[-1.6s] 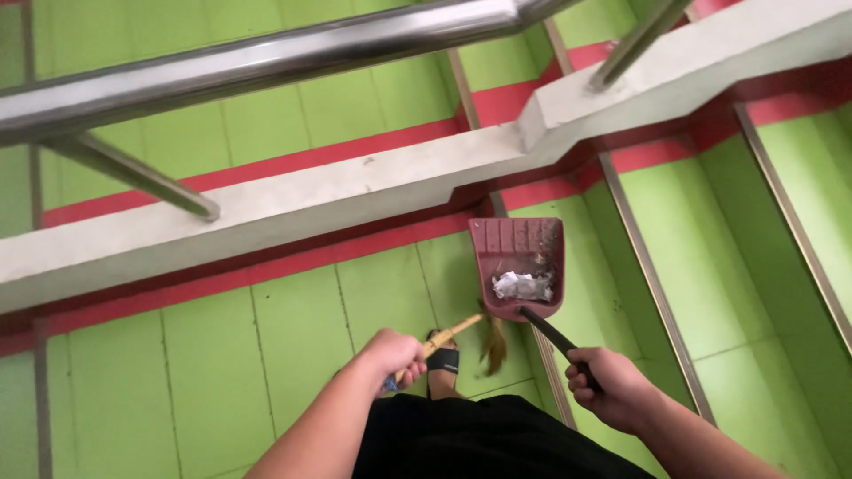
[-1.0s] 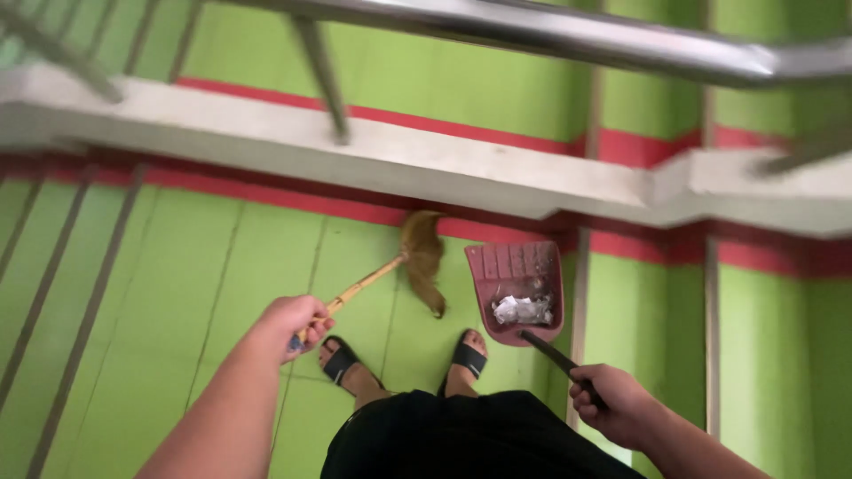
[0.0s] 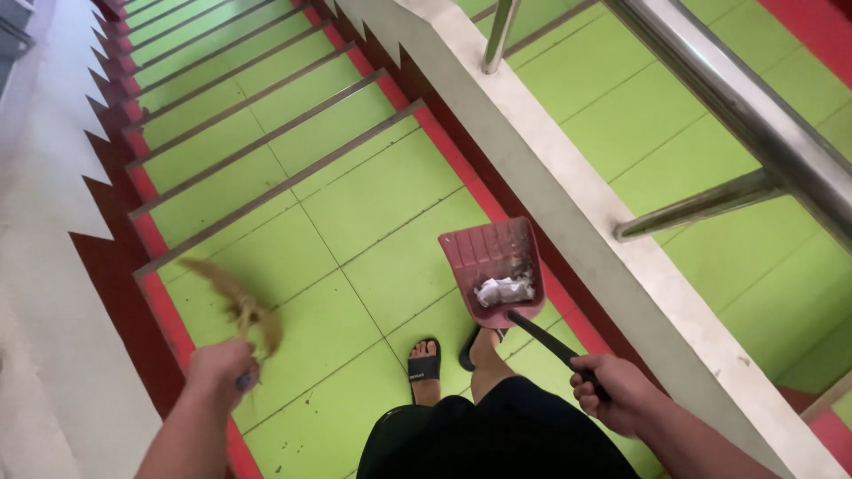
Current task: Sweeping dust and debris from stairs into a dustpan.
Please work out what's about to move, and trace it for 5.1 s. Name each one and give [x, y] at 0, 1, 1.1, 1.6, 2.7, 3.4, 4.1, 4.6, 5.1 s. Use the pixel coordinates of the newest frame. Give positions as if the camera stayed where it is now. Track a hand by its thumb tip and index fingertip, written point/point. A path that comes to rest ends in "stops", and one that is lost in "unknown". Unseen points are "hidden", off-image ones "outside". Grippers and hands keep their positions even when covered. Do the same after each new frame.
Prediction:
straw broom with bamboo handle: [246, 317] [464, 173] [429, 161] [244, 211] [370, 39] [263, 191] [182, 330] [193, 287] [205, 246]
red dustpan with black handle: [497, 278] [530, 248] [515, 231] [430, 171] [429, 132] [416, 105] [285, 115] [254, 151] [238, 73]
left hand: [250, 345]/[251, 353] [416, 201]/[411, 209] [376, 192]/[372, 199] [206, 264]/[207, 271] [337, 106]/[342, 112] [278, 251]/[290, 263] [333, 364]/[307, 371] unknown
right hand: [575, 360]/[581, 369] [594, 313]/[604, 321] [577, 295]/[585, 302] [510, 218]/[516, 225] [513, 142]/[521, 142] [489, 96]/[495, 95] [351, 65]/[357, 61] [287, 65]/[293, 61] outside

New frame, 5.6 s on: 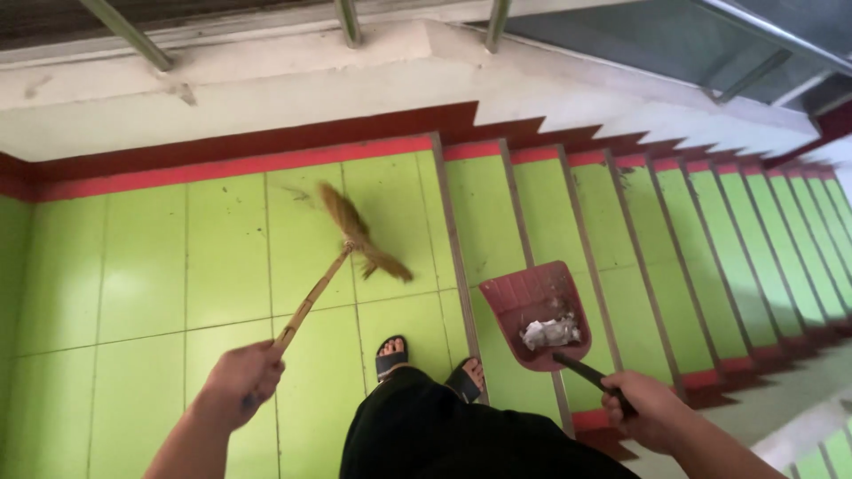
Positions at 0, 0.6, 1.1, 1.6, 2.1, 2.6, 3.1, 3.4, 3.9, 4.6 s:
straw broom with bamboo handle: [346, 253] [285, 349] [244, 416] [202, 237] [285, 166] [346, 163] [335, 306] [364, 268] [359, 219] outside
red dustpan with black handle: [538, 319] [486, 282] [454, 218] [412, 176] [421, 163] [457, 155] [440, 149] [439, 148] [430, 185] [429, 305]
right hand: [607, 382]/[610, 390] [567, 329]/[571, 335] [536, 242]/[541, 246] [495, 181]/[501, 183] [491, 137]/[498, 136] [508, 126]/[513, 124] [496, 111]/[503, 108] [492, 112]/[498, 110] [466, 140]/[471, 137] [449, 221]/[454, 216]

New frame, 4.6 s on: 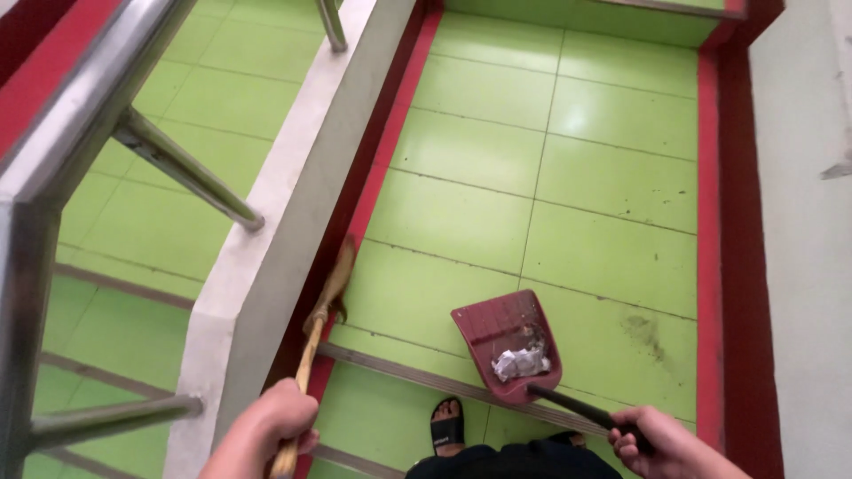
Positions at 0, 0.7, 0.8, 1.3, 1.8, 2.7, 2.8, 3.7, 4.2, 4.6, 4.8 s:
straw broom with bamboo handle: [315, 330] [359, 332] [380, 334] [650, 364] [508, 288] [599, 344] [569, 309] [485, 260] [677, 362] outside outside
red dustpan with black handle: [510, 349] [601, 435] [615, 442] [676, 459] [692, 464] [635, 450] [640, 455] outside outside outside outside
left hand: [299, 416]/[307, 413] [360, 405]/[356, 410] [382, 402]/[377, 407] [566, 402]/[564, 408] [455, 377]/[454, 372] [503, 400]/[501, 396] [480, 379]/[477, 364] [467, 308]/[456, 307] [612, 406]/[604, 392] outside outside
right hand: [613, 419]/[620, 428] outside outside outside outside outside outside outside outside outside outside

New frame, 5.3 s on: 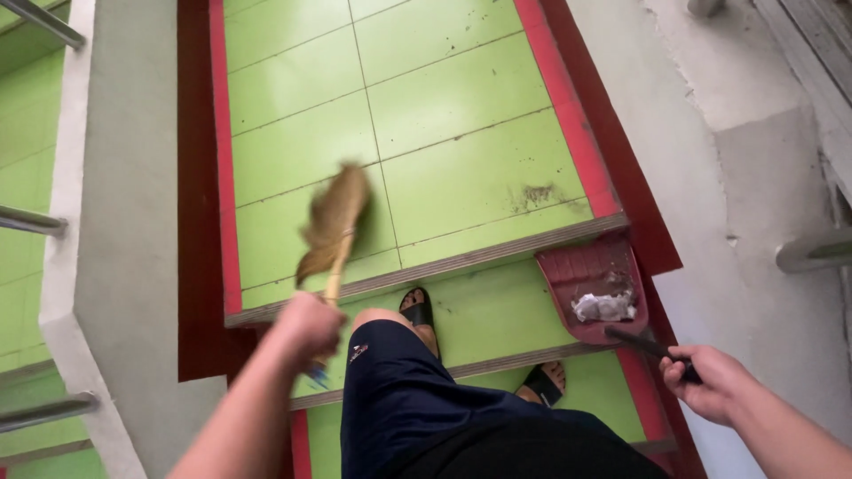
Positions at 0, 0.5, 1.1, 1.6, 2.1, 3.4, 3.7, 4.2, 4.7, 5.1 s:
straw broom with bamboo handle: [343, 249] [518, 268] [342, 230] [428, 212] [521, 261] [332, 355] [269, 330] [219, 348] [457, 300] [366, 299]
red dustpan with black handle: [595, 294] [598, 292] [598, 294] [603, 291] [603, 298] [474, 358] [483, 370] [487, 352] [582, 318] [572, 345]
left hand: [340, 318]/[330, 324] [423, 372]/[422, 360] [299, 331]/[298, 324] [391, 308]/[386, 304] [327, 341]/[372, 308] [261, 477]/[282, 435] outside [242, 428]/[237, 426] [397, 430]/[399, 408] outside/[309, 446]
right hand: [673, 351]/[671, 359] [676, 352]/[675, 358] [677, 355]/[676, 361] [678, 359]/[678, 367] [680, 362]/[681, 368] [554, 418]/[554, 413] [568, 401]/[571, 405] [591, 388]/[591, 395] [659, 373]/[663, 379] [653, 381]/[657, 384]

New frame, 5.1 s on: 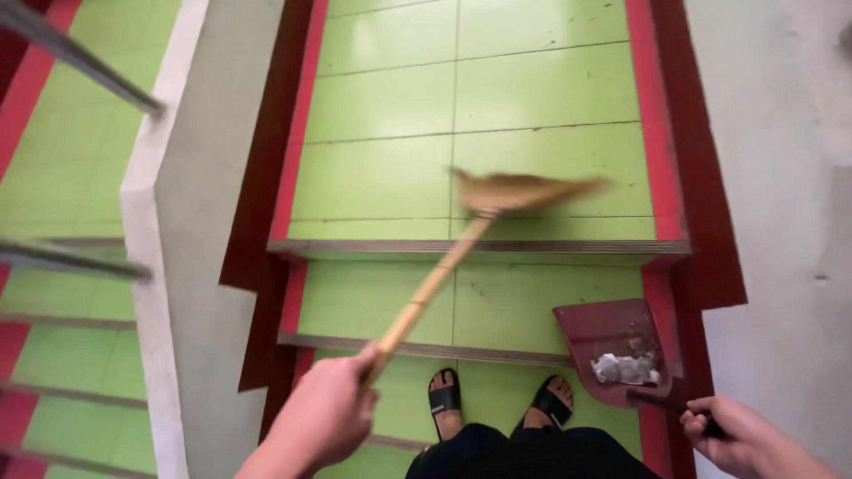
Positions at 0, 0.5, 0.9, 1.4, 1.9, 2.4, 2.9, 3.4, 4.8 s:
straw broom with bamboo handle: [473, 232] [239, 339] [330, 332] [216, 336] [324, 316] [536, 346] [402, 310] [232, 356] [496, 291]
red dustpan with black handle: [615, 354] [529, 344] [512, 348] [537, 355] [556, 367] [619, 442] [594, 401] [483, 324] [633, 440]
left hand: [373, 396]/[385, 353] [209, 414]/[208, 423] [287, 420]/[290, 413] [180, 442]/[186, 441] [324, 378]/[324, 379] [467, 419]/[458, 415] [310, 420]/[315, 407] [203, 413]/[199, 424] [396, 378]/[398, 363]
right hand: [694, 408]/[698, 412] [634, 397]/[633, 407] [611, 402]/[610, 409] [635, 411]/[634, 418] [664, 460]/[661, 467] outside outside [585, 385]/[582, 393] outside

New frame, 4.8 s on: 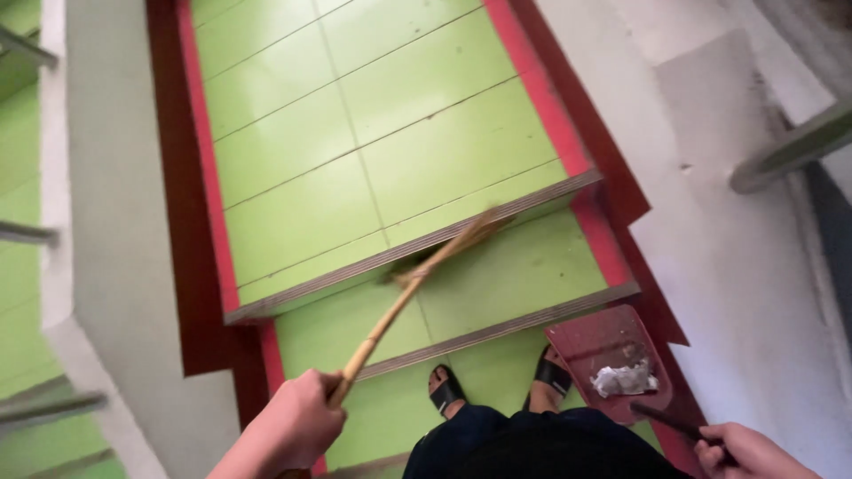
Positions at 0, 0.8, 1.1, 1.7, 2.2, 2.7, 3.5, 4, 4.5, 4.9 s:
straw broom with bamboo handle: [410, 289] [564, 251] [570, 297] [481, 325] [456, 313] [437, 317] [531, 316] [504, 327] [443, 299] [383, 318]
red dustpan with black handle: [611, 366] [618, 350] [622, 350] [621, 351] [621, 351] [623, 352] [623, 352] [624, 351] [619, 352] [584, 339]
left hand: [337, 406]/[341, 390] [496, 339]/[493, 334] [452, 372]/[472, 358] [423, 417]/[426, 413] [368, 441]/[374, 421] [414, 357]/[412, 360] [425, 385]/[437, 364] [439, 406]/[450, 401] [347, 409]/[350, 385] [313, 401]/[320, 394]
right hand: [703, 431]/[709, 438] [683, 408]/[687, 413] [690, 412]/[696, 418] [692, 407]/[698, 413] [695, 407]/[702, 414] [695, 407]/[701, 414] [699, 412]/[706, 419] [703, 411]/[710, 417] [704, 432]/[707, 438] [678, 475]/outside

